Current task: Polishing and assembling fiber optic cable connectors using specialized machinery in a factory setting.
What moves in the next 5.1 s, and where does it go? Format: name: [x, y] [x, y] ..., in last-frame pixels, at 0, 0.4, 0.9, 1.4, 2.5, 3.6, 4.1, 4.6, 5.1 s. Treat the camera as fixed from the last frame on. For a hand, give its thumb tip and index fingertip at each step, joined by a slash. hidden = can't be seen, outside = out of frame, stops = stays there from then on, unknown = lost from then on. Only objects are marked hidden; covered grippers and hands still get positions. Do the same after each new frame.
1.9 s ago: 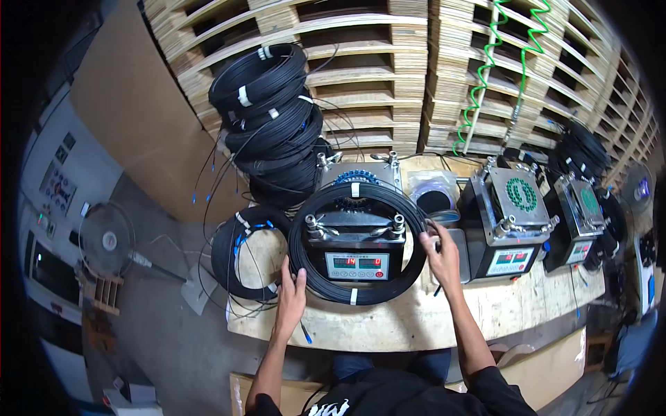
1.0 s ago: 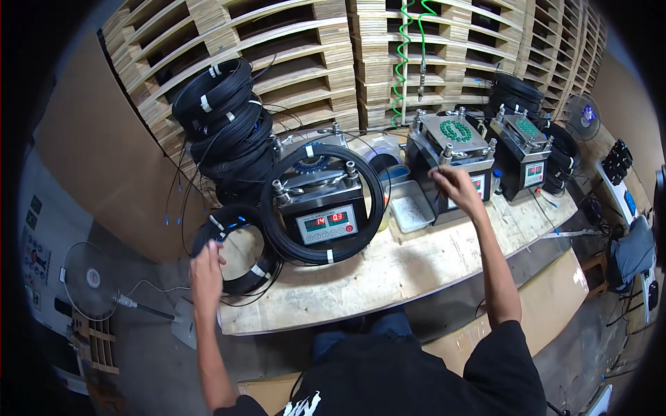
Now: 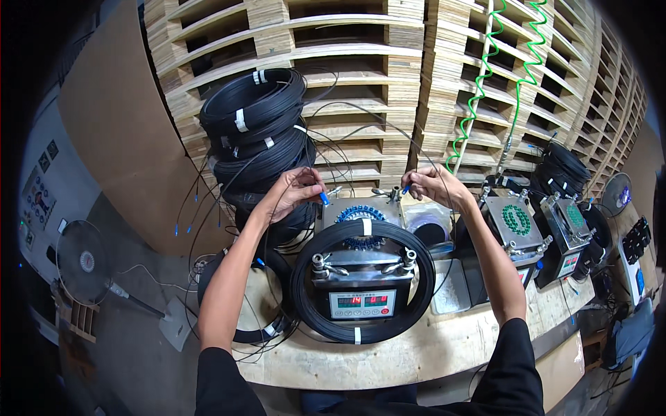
left hand: [320, 187]/[321, 183] [343, 197]/[340, 188] [349, 202]/[350, 195] [349, 200]/[348, 197] [354, 203]/[351, 201] [358, 208]/[358, 201] [368, 209]/[367, 191] [370, 205]/[368, 191] [370, 204]/[367, 193]
right hand: [412, 176]/[405, 184] [382, 193]/[378, 193] [372, 201]/[369, 200] [366, 201]/[374, 204] [369, 213]/[373, 204] [391, 192]/[388, 186] [375, 195]/[367, 191] [404, 182]/[401, 186] [400, 180]/[393, 177]

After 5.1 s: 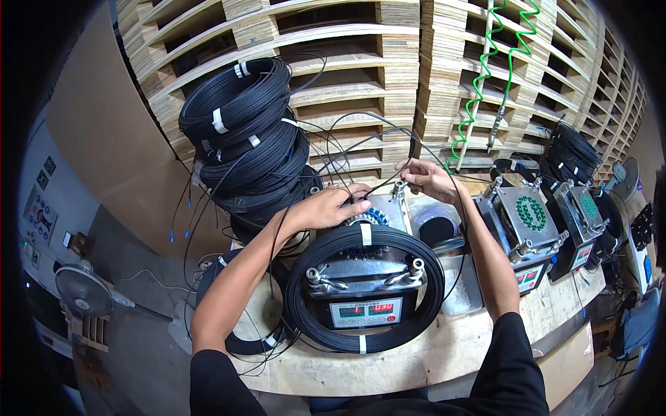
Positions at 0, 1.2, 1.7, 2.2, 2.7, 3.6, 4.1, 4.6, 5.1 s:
metal clamp post with lever: [312, 276] [312, 276] [312, 276] [312, 276] [320, 270] [319, 265] [316, 266] [315, 265] [316, 259]
left hand: [369, 204]/[367, 189] [310, 179]/[314, 177] [306, 181]/[313, 176] [293, 187]/[282, 172] [357, 305]/[337, 291] [309, 286]/[301, 275] [306, 287]/[300, 286] [307, 274]/[297, 274] [303, 268]/[298, 257]
right hand: [403, 173]/[394, 169] [404, 236]/[408, 212] [410, 233]/[414, 215] [398, 233]/[401, 216] [408, 233]/[409, 218] [408, 230]/[409, 219] [407, 229]/[408, 219] [386, 286]/[398, 272] [435, 268]/[437, 265]

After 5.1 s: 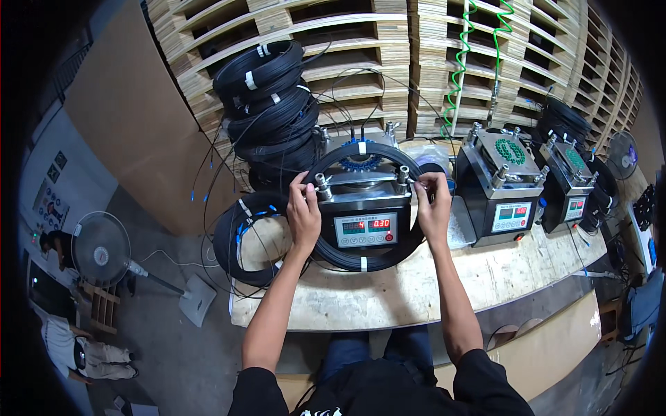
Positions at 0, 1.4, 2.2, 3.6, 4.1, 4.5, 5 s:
left hand: [310, 186]/[307, 180] [307, 187]/[304, 190] [306, 187]/[304, 192] [316, 148]/[327, 152] [312, 128]/[316, 133] [316, 127]/[320, 137] [315, 153]/[312, 148]
right hand: [420, 185]/[421, 182] [416, 192]/[425, 187] [385, 241]/[391, 205] [391, 147]/[388, 146] [402, 116]/[400, 123] [392, 122]/[395, 132] [406, 141]/[412, 134]

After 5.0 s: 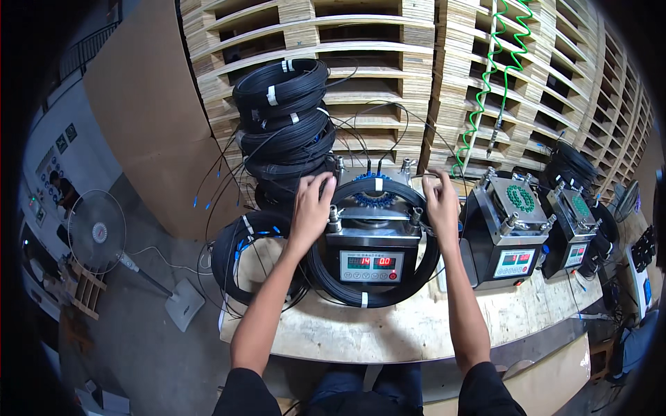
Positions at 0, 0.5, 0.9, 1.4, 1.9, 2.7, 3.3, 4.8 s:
left hand: [332, 181]/[329, 174] [327, 223]/[325, 201] [354, 157]/[346, 162] [347, 153]/[351, 173] [358, 159]/[353, 164] [356, 164]/[353, 172] [355, 163]/[350, 164] [342, 160]/[333, 164]
right hand: [425, 180]/[431, 173] [431, 215]/[439, 221] [393, 157]/[400, 164] [408, 153]/[405, 160] [394, 155]/[399, 162] [397, 158]/[405, 165] [408, 156]/[408, 158] [406, 154]/[412, 154]

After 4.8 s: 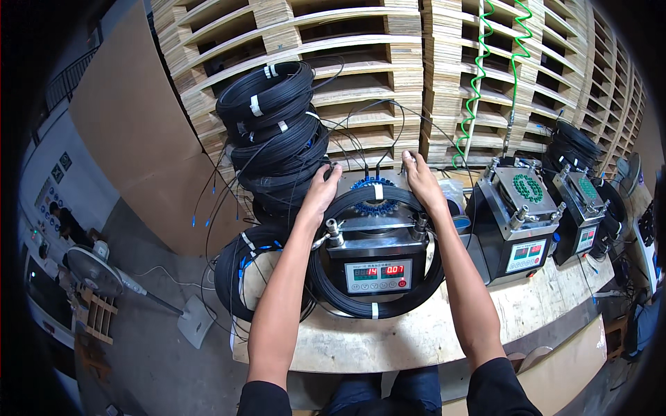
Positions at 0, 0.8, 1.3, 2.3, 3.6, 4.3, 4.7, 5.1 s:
left hand: [337, 166]/[329, 169] [341, 165]/[326, 169] [334, 159]/[322, 164] [331, 162]/[318, 168] [335, 154]/[317, 158] stops

